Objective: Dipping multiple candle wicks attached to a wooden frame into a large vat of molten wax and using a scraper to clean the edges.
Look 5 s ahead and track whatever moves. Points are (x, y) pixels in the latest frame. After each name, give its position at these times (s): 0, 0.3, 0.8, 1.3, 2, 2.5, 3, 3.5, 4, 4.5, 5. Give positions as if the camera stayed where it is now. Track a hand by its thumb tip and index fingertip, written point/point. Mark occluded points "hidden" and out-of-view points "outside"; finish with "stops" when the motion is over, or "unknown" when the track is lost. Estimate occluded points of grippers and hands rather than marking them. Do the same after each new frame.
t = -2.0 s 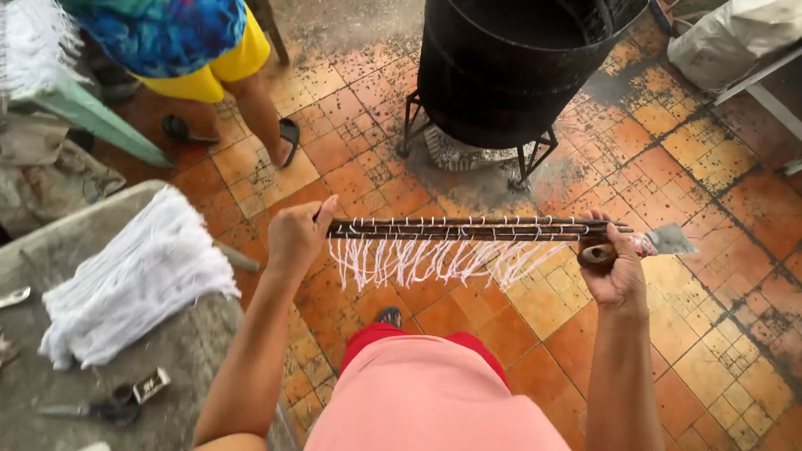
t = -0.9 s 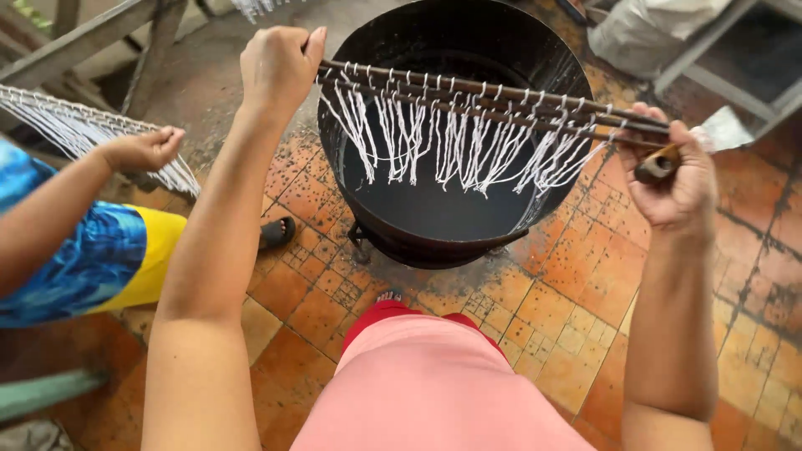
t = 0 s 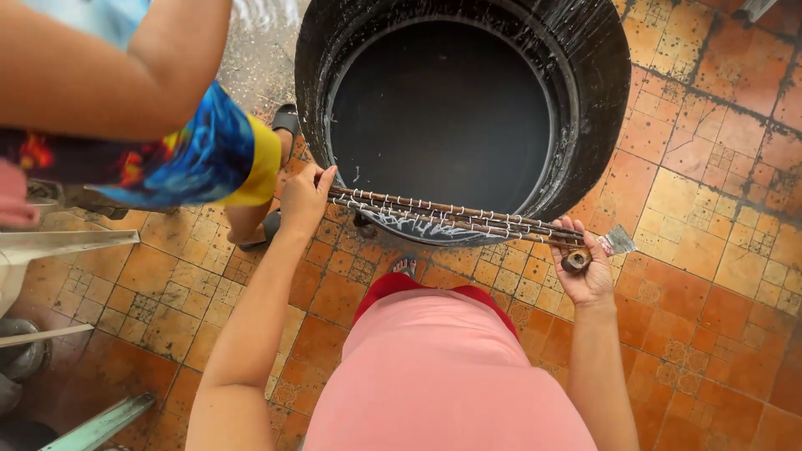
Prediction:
wooden rod with wicks: hidden hidden (442, 210) (447, 215) (445, 203) (445, 203) (439, 203) (449, 204) (447, 206) (459, 133) (497, 72)
bundle of wooden rods with wicks: (449, 217) (445, 218) (437, 229) (435, 273) (432, 218) (430, 210) (429, 218) (439, 220) (440, 214) (432, 214) (421, 216)
metal scraper with red and wooden handle: (599, 249) (594, 257) (617, 299) (560, 303) (480, 225) (477, 227) (480, 233) (476, 233) (472, 227) (508, 263) (450, 187)
left hand: (334, 166)/(326, 185) (329, 168)/(320, 183) (312, 177)/(305, 184) (406, 193)/(407, 189) (424, 201)/(430, 191) (461, 195)/(458, 184) (395, 193)/(401, 186) (415, 198)/(419, 190) (411, 206)/(413, 198) (424, 138)/(423, 131) (459, 79)/(449, 74)
right hand: (585, 233)/(577, 222) (580, 240)/(572, 229) (598, 278)/(596, 268) (521, 301)/(526, 262) (454, 238)/(470, 204) (452, 235)/(469, 202) (457, 242)/(464, 236) (459, 241)/(465, 233) (453, 237)/(468, 206) (482, 246)/(505, 221) (448, 197)/(455, 189)

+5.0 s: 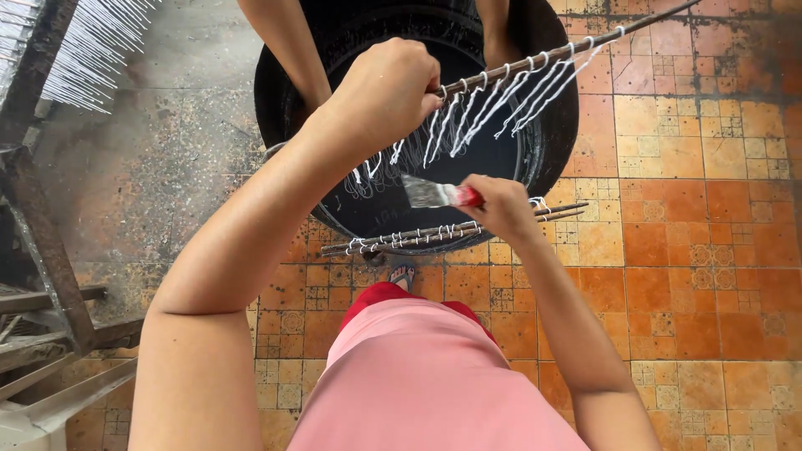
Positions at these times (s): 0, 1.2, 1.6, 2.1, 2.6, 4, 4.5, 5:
wooden rod with wicks: (470, 83) (461, 108) (453, 130) (456, 133) (461, 139) (438, 152) (419, 152) (430, 152)
metal scraper with red and wooden handle: (456, 195) (597, 177) (575, 176) (577, 180) (568, 200) (606, 297) (570, 305) (551, 290)
left hand: (437, 101)/(426, 101) (427, 125)/(416, 127) (416, 144)/(416, 145) (418, 148)/(419, 143) (429, 154)/(430, 148) (414, 164)/(409, 159) (390, 164)/(399, 159) (413, 162)/(408, 160)
right hand: (458, 205)/(462, 195) (553, 163)/(555, 135) (523, 164)/(538, 116) (528, 169)/(549, 122) (522, 181)/(531, 149) (566, 290)/(556, 266) (537, 295)/(527, 279) (521, 284)/(511, 271)

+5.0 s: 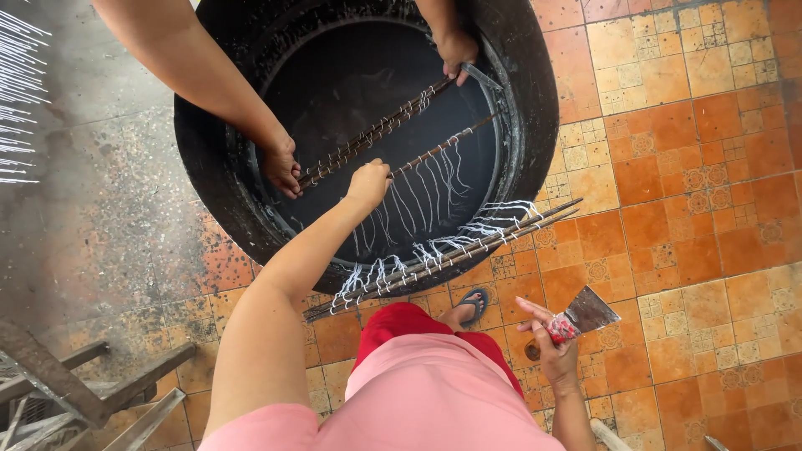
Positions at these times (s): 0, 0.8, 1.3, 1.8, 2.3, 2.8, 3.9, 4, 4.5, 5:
wooden rod with wicks: (407, 167) (408, 150) (413, 146) (416, 160) (412, 156) (417, 163) (407, 162) (408, 157) (409, 152) (407, 148)
metal scraper with red and wooden handle: (568, 324) (645, 336) (624, 328) (608, 322) (596, 318) (522, 322) (603, 283) (607, 271) (595, 270) (675, 221)
left hand: (391, 181)/(385, 179) (386, 166)/(380, 164) (388, 163)/(384, 158) (394, 176)/(391, 173) (389, 171)/(388, 166) (397, 178)/(394, 174) (388, 179)/(386, 175) (386, 177)/(384, 173) (387, 170)/(384, 167) (386, 165)/(383, 162)
right hand: (535, 322)/(522, 307) (586, 342)/(572, 348) unknown

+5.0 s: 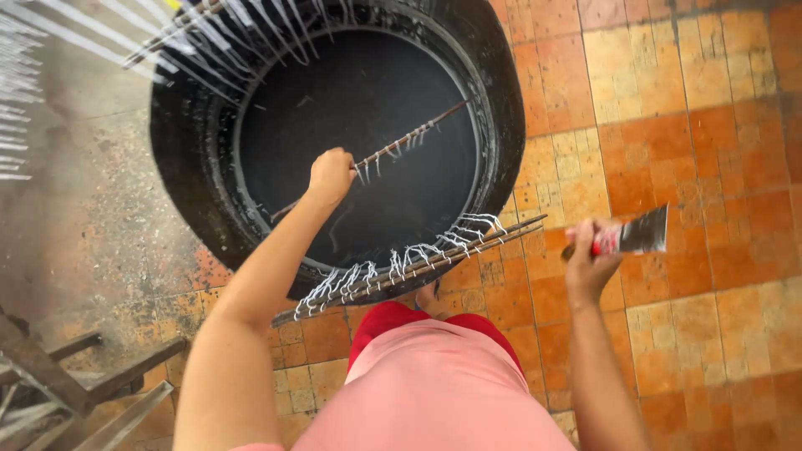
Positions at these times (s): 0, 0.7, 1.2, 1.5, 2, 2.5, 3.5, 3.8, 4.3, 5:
wooden rod with wicks: (373, 157) (325, 140) (318, 156) (321, 163) (312, 178) (332, 184) (337, 196) (352, 181) (375, 152) (350, 138)
metal scraper with red and wooden handle: (617, 239) (469, 90) (461, 109) (436, 131) (450, 135) (468, 139) (493, 130) (492, 113) (542, 155) (486, 162)
left hand: (352, 173)/(349, 169) (293, 161)/(284, 159) (291, 166)/(275, 166) (305, 168)/(285, 174) (338, 185)/(322, 147) (298, 201)/(295, 181) (210, 249)/(211, 226) (181, 248)/(202, 233) (187, 232)/(205, 224) (101, 267)/(129, 253)
right hand: (581, 218)/(578, 226) (475, 105)/(469, 81) (470, 131)/(461, 111) (451, 149)/(437, 132) (440, 166)/(466, 160) (458, 165)/(513, 158) (482, 160)/(544, 143) (486, 142)/(556, 111) (536, 169)/(533, 163) (486, 170)/(483, 176)

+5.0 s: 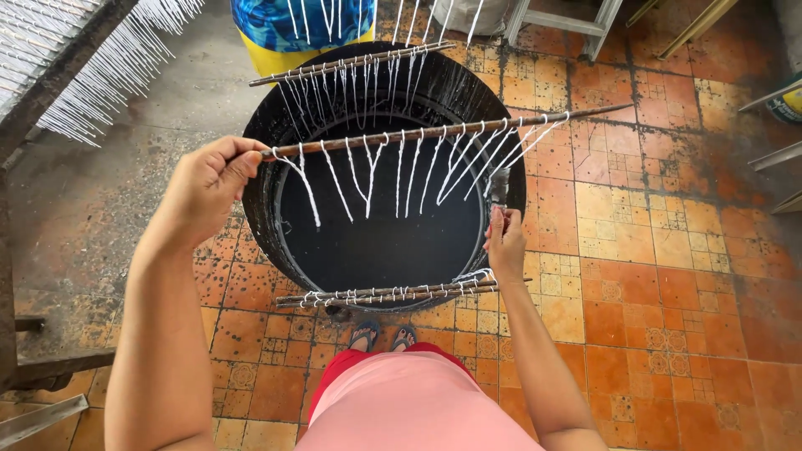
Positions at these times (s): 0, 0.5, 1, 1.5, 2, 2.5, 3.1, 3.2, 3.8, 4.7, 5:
wooden rod with wicks: (432, 132) (406, 82) (408, 111) (418, 104) (420, 101) (433, 106) (436, 107) (436, 108) (449, 103) (459, 106) (473, 109)
metal scraper with red and wooden handle: (497, 207) (480, 213) (459, 173) (437, 197) (473, 175) (444, 197) (487, 189) (483, 187) (473, 201) (454, 209) (438, 173)
left hand: (253, 156)/(266, 158) (211, 127)/(223, 128) (232, 155)/(245, 158) (240, 149)/(254, 154) (244, 145)/(260, 149) (254, 151)/(269, 154) (256, 152)/(270, 155) (256, 153)/(271, 156) (265, 150)/(279, 153) (293, 154)/(306, 154) (308, 157)/(322, 159)
right hand: (497, 210)/(492, 219) (480, 216)/(479, 231) (459, 185)/(455, 187) (435, 204)/(442, 211) (468, 195)/(465, 199) (442, 207)/(448, 217) (482, 203)/(486, 213) (479, 200)/(484, 209) (470, 218)/(475, 230) (455, 229)/(463, 242) (437, 192)/(437, 200)

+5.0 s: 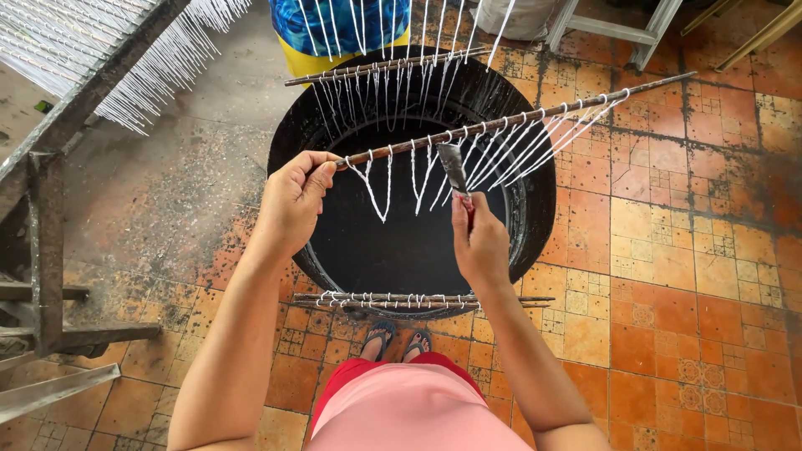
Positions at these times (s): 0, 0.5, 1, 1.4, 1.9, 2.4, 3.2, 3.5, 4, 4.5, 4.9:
wooden rod with wicks: (499, 123) (520, 123) (523, 125) (530, 126) (530, 129) (542, 127) (565, 128) (561, 121) (422, 99) outside outside
metal scraper with red and wooden handle: (460, 185) (434, 232) (458, 206) (431, 235) (429, 223) (437, 253) (424, 236) (424, 245) (508, 222) (267, 140) outside
left hand: (329, 163)/(342, 165) (336, 162)/(352, 164) (340, 167)/(356, 169) (342, 170)/(358, 171) (350, 171)/(366, 173) (371, 167)/(383, 171) (390, 168)/(404, 173) (384, 166)/(398, 169) (237, 176)/(253, 175) outside outside
right hand: (457, 205)/(456, 212) (432, 239)/(444, 247) (456, 228)/(454, 236) (429, 245)/(439, 251) (427, 242)/(436, 247) (446, 271)/(460, 278) (423, 247)/(436, 249) (428, 257)/(443, 256) (488, 268)/(495, 264) (232, 109)/(258, 88) outside

